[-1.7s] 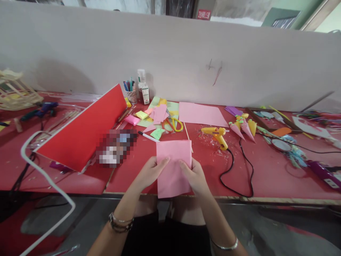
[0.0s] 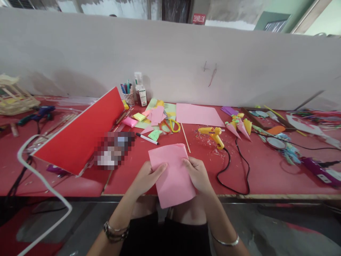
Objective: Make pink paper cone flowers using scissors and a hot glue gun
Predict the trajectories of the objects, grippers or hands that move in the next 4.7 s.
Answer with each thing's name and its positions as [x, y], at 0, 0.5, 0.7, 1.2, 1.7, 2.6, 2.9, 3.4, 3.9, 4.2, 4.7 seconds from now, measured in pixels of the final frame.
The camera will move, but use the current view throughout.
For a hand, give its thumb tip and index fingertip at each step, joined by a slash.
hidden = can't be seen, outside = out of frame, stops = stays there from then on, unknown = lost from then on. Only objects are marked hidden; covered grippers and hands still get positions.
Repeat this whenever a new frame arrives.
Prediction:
pink paper sheet: [172, 175] [176, 199] [172, 204] [165, 185] [177, 207] [183, 179] [173, 198] [153, 188] [153, 180] stops
left hand: [166, 164]/[168, 166] [166, 180]/[158, 186] [169, 179]/[156, 192] [152, 167]/[148, 177] [169, 171]/[167, 178] [143, 156]/[147, 157] [175, 170]/[169, 176] [146, 167]/[147, 171] [145, 166]/[144, 171] stops
right hand: [182, 160]/[187, 170] [168, 178]/[176, 187] [165, 183]/[176, 190] [178, 172]/[188, 181] [172, 165]/[180, 177] [192, 156]/[201, 168] [178, 163]/[186, 175] [235, 139]/[232, 148] [231, 130]/[240, 122] [236, 128]/[238, 124] unknown

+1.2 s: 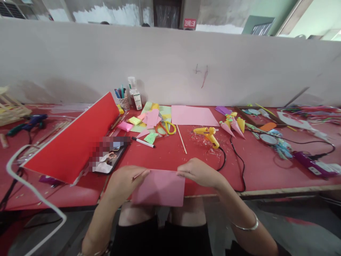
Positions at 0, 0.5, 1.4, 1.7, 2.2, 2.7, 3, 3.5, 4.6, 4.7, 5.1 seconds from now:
pink paper sheet: [161, 188] [174, 210] [179, 180] [169, 201] [150, 192] [150, 184] [150, 183] [151, 185] [164, 202] [160, 202] [152, 197]
pink paper cone flower: [226, 128] [226, 128] [226, 128] [226, 128] [226, 128] [226, 126] [228, 122] hidden [243, 128] stops
left hand: [148, 171]/[145, 181] [164, 174]/[164, 181] [138, 160]/[142, 161] [170, 172]/[166, 179] [142, 171]/[144, 175] [141, 170]/[141, 176] [142, 169]/[141, 177] [141, 171]/[141, 178] [167, 173]/[163, 185] [166, 175]/[164, 185] [153, 175]/[153, 182]
right hand: [175, 174]/[185, 183] [167, 167]/[176, 179] [187, 157]/[196, 169] [173, 165]/[182, 177] [227, 138]/[226, 147] [225, 129]/[233, 121] [230, 127]/[231, 123] unknown

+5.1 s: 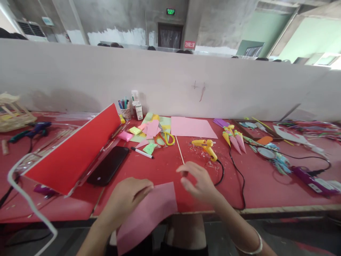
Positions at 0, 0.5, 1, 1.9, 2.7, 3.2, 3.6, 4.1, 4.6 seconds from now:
pink paper sheet: [148, 213] [162, 219] [179, 201] [163, 198] [165, 183] [159, 185] [159, 188] stops
left hand: [150, 188]/[149, 196] [154, 188]/[155, 200] [131, 183]/[138, 182] [143, 194]/[152, 195] [152, 183]/[152, 190] [169, 197]/[164, 187] [164, 222]/[160, 193] [164, 213]/[158, 194] [167, 221]/[156, 196]
right hand: [181, 179]/[177, 180] [163, 195]/[170, 201] [190, 186]/[196, 196] [185, 181]/[182, 188] [181, 169]/[180, 172] [153, 213]/[165, 193] [153, 215]/[163, 194] [158, 211]/[161, 195] [154, 220]/[158, 197]

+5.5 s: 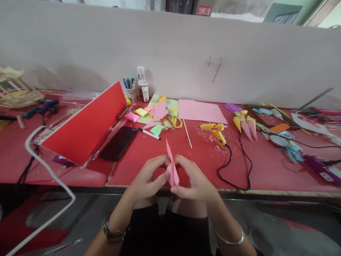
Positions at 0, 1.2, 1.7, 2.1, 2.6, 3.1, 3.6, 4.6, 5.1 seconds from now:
pink paper sheet: [172, 167] [174, 165] [175, 166] [175, 167] [176, 166] [195, 172] [199, 172] [182, 173] [181, 170]
pink paper half sheet: hidden hidden hidden hidden hidden [160, 165] [160, 167] [145, 128] [145, 129]
left hand: [171, 170]/[169, 173] [149, 154]/[151, 145] [168, 153]/[170, 147] [168, 153]/[171, 146] [170, 160]/[173, 151] [171, 160]/[173, 151] [165, 191]/[172, 166] [151, 142]/[158, 129] [172, 178]/[175, 157]
right hand: [169, 187]/[172, 175] [189, 145]/[192, 148] [193, 154]/[195, 144] [194, 158]/[191, 152] [191, 165]/[192, 155] [206, 170]/[203, 163] [209, 172]/[203, 170] [197, 179]/[187, 170] [194, 175]/[187, 175]

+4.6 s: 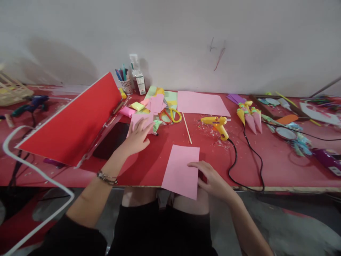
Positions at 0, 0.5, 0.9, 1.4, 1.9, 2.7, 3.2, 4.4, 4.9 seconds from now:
pink paper sheet: [182, 171] [180, 168] [176, 160] [175, 159] stops
left hand: [148, 139]/[155, 124] [171, 176]/[174, 154] [170, 168]/[172, 152] [171, 172]/[171, 152] [172, 174]/[171, 151] [171, 178]/[171, 151] [171, 178]/[173, 155] [170, 178]/[174, 165] [170, 177]/[174, 166]
right hand: [198, 177]/[187, 168] [194, 173]/[186, 173] [182, 162]/[184, 167] [178, 156]/[182, 161] [177, 156]/[182, 160] stops

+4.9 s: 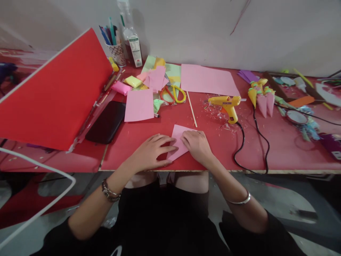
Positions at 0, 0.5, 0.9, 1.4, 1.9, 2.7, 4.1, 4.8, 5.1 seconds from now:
pink paper sheet: [179, 142] [179, 141] [178, 142] [178, 142] [183, 140] [183, 142] [177, 157] [176, 148] [176, 148]
left hand: [173, 162]/[177, 150] [172, 162]/[178, 149] [171, 163]/[178, 150] [169, 163]/[178, 148] [169, 164]/[177, 148] [167, 166]/[174, 143] [163, 166]/[177, 161] [170, 164]/[167, 158] [169, 163]/[166, 161]
right hand: [182, 137]/[183, 142] [182, 137]/[183, 143] [182, 137]/[183, 142] [183, 138]/[183, 139] [175, 172]/[168, 161] [207, 150]/[203, 142] [187, 170]/[179, 160] [180, 158]/[180, 160] [181, 160]/[179, 160]

